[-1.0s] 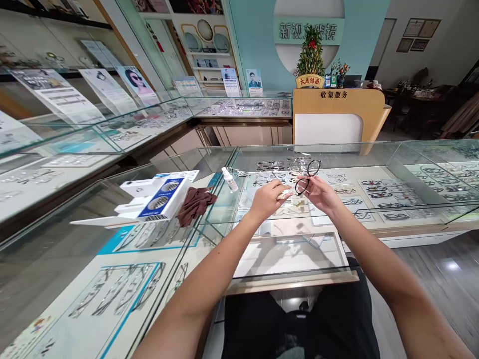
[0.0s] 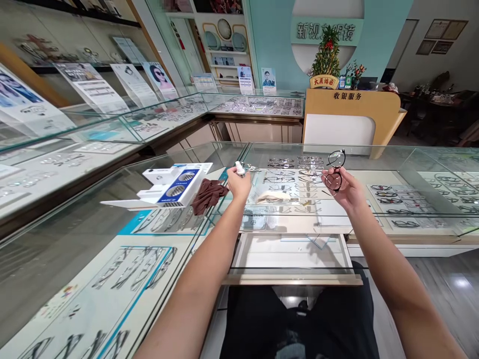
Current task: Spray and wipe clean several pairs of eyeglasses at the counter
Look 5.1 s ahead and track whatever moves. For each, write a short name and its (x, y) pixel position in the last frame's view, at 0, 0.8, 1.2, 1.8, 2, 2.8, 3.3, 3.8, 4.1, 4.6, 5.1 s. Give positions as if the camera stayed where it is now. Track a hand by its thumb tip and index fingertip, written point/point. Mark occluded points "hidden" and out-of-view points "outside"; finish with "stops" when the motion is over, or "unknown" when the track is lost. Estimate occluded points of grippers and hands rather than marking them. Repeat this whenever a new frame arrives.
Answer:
black round-framed eyeglasses: (335, 170) (308, 186) (301, 191) (307, 185) (310, 182) (314, 179) (317, 178) (317, 177) (317, 177) (313, 180) (311, 181)
small white spray bottle: (240, 171) (275, 181) (288, 188) (295, 193) (277, 178) (239, 169) (243, 173) stops
beige cleaning cloth: (272, 196) (272, 196) (272, 196) (272, 196) (272, 196) (272, 196) (272, 196) (276, 191) (289, 187) (306, 199) (308, 201)
left hand: (248, 173)/(239, 168) (261, 159)/(277, 187) (293, 176)/(284, 191) (305, 191)/(291, 197) (272, 165)/(280, 180) (246, 172)/(238, 169) (268, 174)/(268, 172) (277, 184)/(278, 185) (284, 177)/(285, 177) (302, 184)/(307, 188) (304, 184)/(310, 188)
right hand: (339, 166)/(338, 170) (309, 186)/(313, 188) (302, 191)/(305, 193) (309, 184)/(313, 187) (312, 182)/(316, 186) (316, 180)/(320, 183) (319, 179)/(322, 182) (319, 178)/(323, 182) (320, 178)/(323, 182) (314, 180)/(317, 184) (313, 182)/(315, 185)

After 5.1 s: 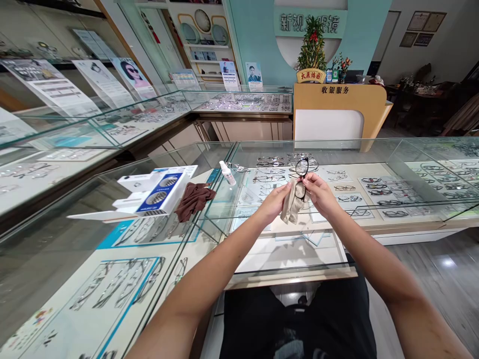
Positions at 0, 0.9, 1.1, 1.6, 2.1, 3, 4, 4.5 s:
black round-framed eyeglasses: (301, 178) (298, 180) (298, 180) (298, 181) (300, 179) (298, 182) (292, 192) (290, 197)
beige cleaning cloth: (292, 201) (294, 201) (294, 202) (292, 201) (291, 203) (279, 199) (280, 191) (277, 199)
left hand: (294, 182)/(301, 185) (305, 196)/(300, 196) (306, 195)/(301, 194) (297, 185)/(295, 194) (302, 197)/(300, 196) (278, 173)/(292, 182) (291, 187)/(286, 183) (284, 176)/(284, 186)
right hand: (302, 179)/(306, 182) (301, 180)/(303, 183) (300, 181)/(301, 182) (298, 184)/(300, 187) (300, 182)/(302, 184) (301, 182)/(301, 187) (292, 191)/(294, 194) (287, 195)/(288, 199)

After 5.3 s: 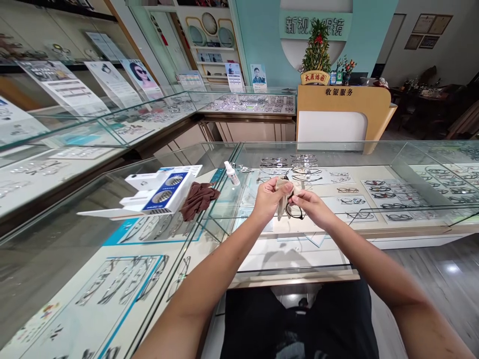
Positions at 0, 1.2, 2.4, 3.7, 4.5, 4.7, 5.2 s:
black round-framed eyeglasses: (291, 197) (304, 183) (313, 165) (289, 112) (288, 101) (287, 101) (286, 110)
beige cleaning cloth: (283, 196) (262, 176) hidden (245, 192) (245, 192) (245, 192) hidden
left hand: (293, 182)/(287, 188) (265, 163)/(265, 175) (305, 180)/(295, 144) (275, 143)/(241, 91) (255, 126)/(240, 93) (255, 129)/(236, 94) (277, 140)/(237, 95)
right hand: (289, 197)/(287, 200) (307, 181)/(308, 188) (314, 150)/(319, 170) (319, 132)/(323, 101) (320, 138)/(333, 78) (319, 138)/(330, 79) (316, 134)/(319, 102)

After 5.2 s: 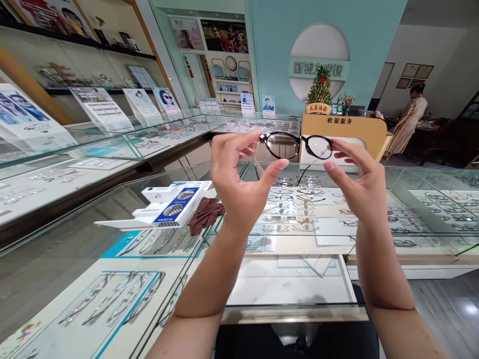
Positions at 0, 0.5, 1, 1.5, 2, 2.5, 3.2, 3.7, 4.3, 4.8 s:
black round-framed eyeglasses: (299, 145) (302, 144) (304, 144) (302, 143) (302, 145) (304, 149) (305, 150) (303, 150) (312, 167) (299, 166)
left hand: (291, 168)/(263, 134) (290, 167)/(263, 131) (292, 163)/(267, 130) (292, 163)/(257, 129) (291, 163)/(258, 131) (296, 167)/(261, 127) (294, 173)/(261, 131) (284, 166)/(256, 132) (293, 154)/(299, 163) (293, 158)/(300, 165)
right hand: (323, 163)/(326, 139) (324, 161)/(331, 137) (324, 166)/(343, 134) (326, 162)/(341, 128) (345, 154)/(337, 132) (347, 152)/(335, 141) (347, 149)/(342, 150) (342, 149)/(337, 156) (305, 177)/(300, 154) (303, 177)/(296, 166)

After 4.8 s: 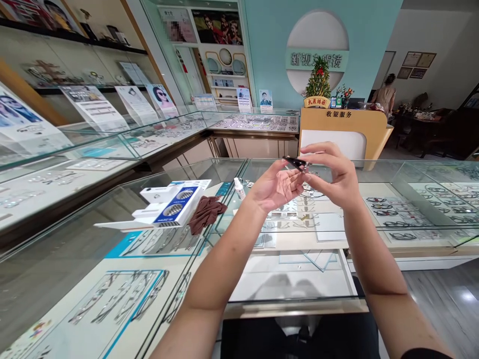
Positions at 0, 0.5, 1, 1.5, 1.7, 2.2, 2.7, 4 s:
black round-framed eyeglasses: (297, 164) (253, 147) (279, 162) (275, 169) (284, 171) (308, 176) stops
thin metal-framed eyeglasses: hidden hidden (252, 185) (252, 185) (252, 185) (249, 185) (264, 175) (294, 211)
left hand: (291, 155)/(299, 162) (268, 169)/(278, 176) (267, 198)/(266, 197) (245, 193)/(238, 187) (243, 193)/(240, 189) (243, 192)/(227, 184) (254, 190)/(245, 181) (293, 208)/(289, 211)
right hand: (301, 175)/(294, 164) (269, 158)/(269, 161) (281, 164)/(281, 168) (281, 171)/(280, 173) (268, 172)/(269, 174) (252, 184)/(251, 184) (268, 174)/(269, 178) (296, 208)/(295, 210)

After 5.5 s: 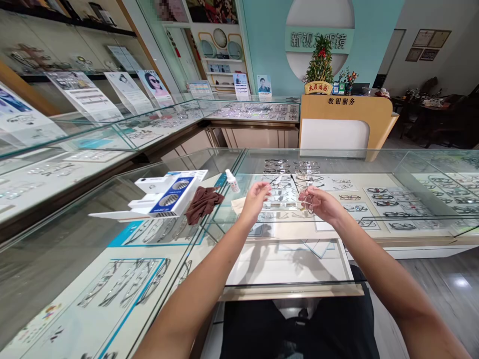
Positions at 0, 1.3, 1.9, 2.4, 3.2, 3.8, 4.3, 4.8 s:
small white spray bottle: (233, 182) (233, 182) (232, 180) (270, 193) (273, 194) (280, 198) (216, 177) (213, 178)
thin metal-framed eyeglasses: (302, 195) (305, 185) (313, 183) (304, 191) (291, 204) (302, 193) stops
left hand: (270, 185)/(267, 185) (288, 199)/(289, 191) (238, 184)/(235, 183) (265, 179)/(274, 194) (279, 187)/(276, 195) (285, 191)/(283, 200) (225, 178)/(221, 173) (220, 181)/(213, 177)
right hand: (305, 189)/(309, 193) (315, 183)/(315, 187) (319, 182)/(319, 185) (304, 190)/(306, 195) (288, 204)/(290, 208) (301, 192)/(303, 197) stops

